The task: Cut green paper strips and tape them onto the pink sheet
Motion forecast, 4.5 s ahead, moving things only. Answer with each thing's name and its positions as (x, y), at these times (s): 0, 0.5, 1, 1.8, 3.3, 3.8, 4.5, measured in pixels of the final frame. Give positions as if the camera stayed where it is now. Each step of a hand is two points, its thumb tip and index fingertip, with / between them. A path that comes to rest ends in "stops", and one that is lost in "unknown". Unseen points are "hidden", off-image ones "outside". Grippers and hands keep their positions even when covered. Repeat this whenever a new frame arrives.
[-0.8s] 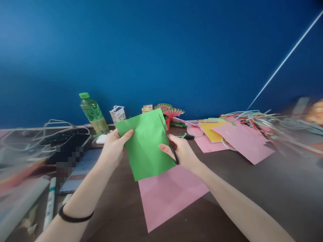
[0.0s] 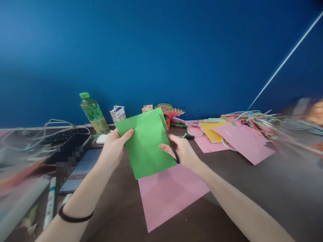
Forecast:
green paper sheet: (146, 143) (128, 141) (139, 159) (140, 162) (140, 162) (140, 163) (122, 156)
black-handled scissors: (171, 144) (176, 140) (178, 155) (178, 156) (178, 157) (178, 157) (180, 146)
long green paper strip: (165, 123) (176, 145) stops
short green paper strip: hidden hidden hidden hidden (164, 157) (163, 158) (158, 189)
left hand: (135, 130)/(133, 128) (121, 126)/(119, 124) (136, 138)/(135, 135) (138, 140)/(138, 137) (139, 140)/(138, 138) (139, 139)/(138, 138) (118, 141)/(116, 135)
right hand: (159, 147)/(166, 148) (171, 149)/(176, 151) (174, 166)/(181, 167) (175, 168)/(182, 167) (175, 169)/(184, 167) (175, 169)/(185, 167) (174, 154)/(182, 153)

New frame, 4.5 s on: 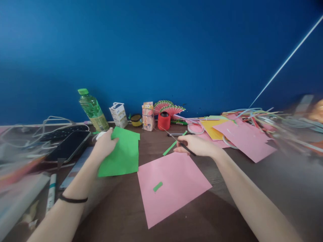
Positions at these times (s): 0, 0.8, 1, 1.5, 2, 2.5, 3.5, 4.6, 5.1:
black-handled scissors: (181, 143) (183, 147) (183, 148) (181, 139) (186, 136) (187, 149) (190, 146) (186, 145) (184, 146)
long green paper strip: (174, 144) (174, 144) (174, 144) (174, 144) (174, 143) (172, 148) (175, 159) (171, 158) (169, 157)
short green paper strip: (158, 186) (158, 186) (160, 173) (154, 168) (150, 166) (151, 165) stops
pink paper sheet: (171, 184) (176, 172) stops
left hand: (117, 138)/(115, 133) (159, 169)/(156, 170) (160, 171)/(157, 168) (156, 167)/(155, 164) (153, 164)/(154, 161) (152, 163)/(154, 160) (151, 163)/(151, 157) (150, 159)/(151, 157) (149, 160)/(152, 156)
right hand: (175, 151)/(182, 150) (179, 159)/(181, 148) (180, 158)/(182, 148) (183, 141)/(180, 138) (185, 140)/(186, 139) (188, 159)/(192, 155) (186, 156)/(193, 155) (182, 156)/(191, 152) (179, 156)/(189, 152)

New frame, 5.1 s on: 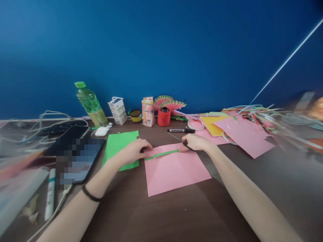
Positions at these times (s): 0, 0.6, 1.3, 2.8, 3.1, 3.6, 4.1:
black-handled scissors: (183, 142) (179, 144) (182, 137) (187, 129) (185, 130) (176, 131) (172, 136)
left hand: (148, 155)/(151, 152) (148, 155)/(152, 152) (146, 152)/(151, 152) (156, 156)/(154, 155) (156, 153)/(155, 154) (153, 149)/(153, 153) (151, 147)/(154, 149)
right hand: (178, 152)/(188, 148) (172, 153)/(181, 150) (176, 144)/(183, 143) (188, 135)/(186, 127) (186, 135)/(182, 127) (183, 132)/(175, 126) (186, 131)/(179, 129)

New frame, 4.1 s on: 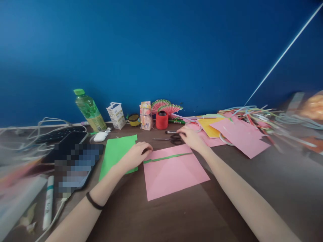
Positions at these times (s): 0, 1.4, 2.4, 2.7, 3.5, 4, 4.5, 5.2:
white tape roll: (193, 127) (161, 147) (152, 142) (153, 142) (156, 146) (155, 145) (154, 146) (143, 136)
left hand: (150, 150)/(152, 152) (155, 144)/(160, 138) (160, 154)/(164, 144) (161, 155)/(164, 147) (160, 151)/(165, 151) (154, 145)/(160, 153) (152, 148)/(160, 152) (142, 138)/(150, 140)
right hand: (184, 134)/(177, 132) (163, 156)/(165, 152) (160, 146)/(156, 136) (159, 147)/(159, 140) (163, 139)/(165, 139) (163, 140)/(165, 142) (164, 139)/(166, 141) (177, 126)/(177, 128)

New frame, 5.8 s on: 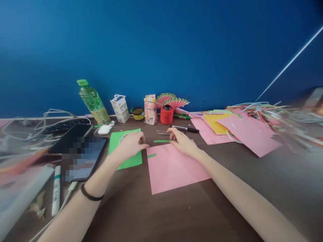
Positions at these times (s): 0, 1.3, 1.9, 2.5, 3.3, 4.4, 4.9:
long green paper strip: (167, 141) (179, 156) (180, 187) (184, 177) (173, 160) (177, 155) (178, 154)
piece of white tape: (164, 132) (165, 140) (153, 155) (161, 136) (160, 144) stops
left hand: (147, 146)/(143, 145) (155, 156)/(152, 155) (154, 156)/(151, 154) (156, 158)/(151, 154) (156, 157)/(151, 155) (156, 155)/(152, 155) (156, 154)/(153, 155)
right hand: (173, 142)/(167, 134) (172, 152)/(171, 140) (164, 173)/(160, 152) (171, 159)/(166, 140) (178, 160)/(166, 148) (165, 146)/(168, 146) (166, 146)/(169, 146)

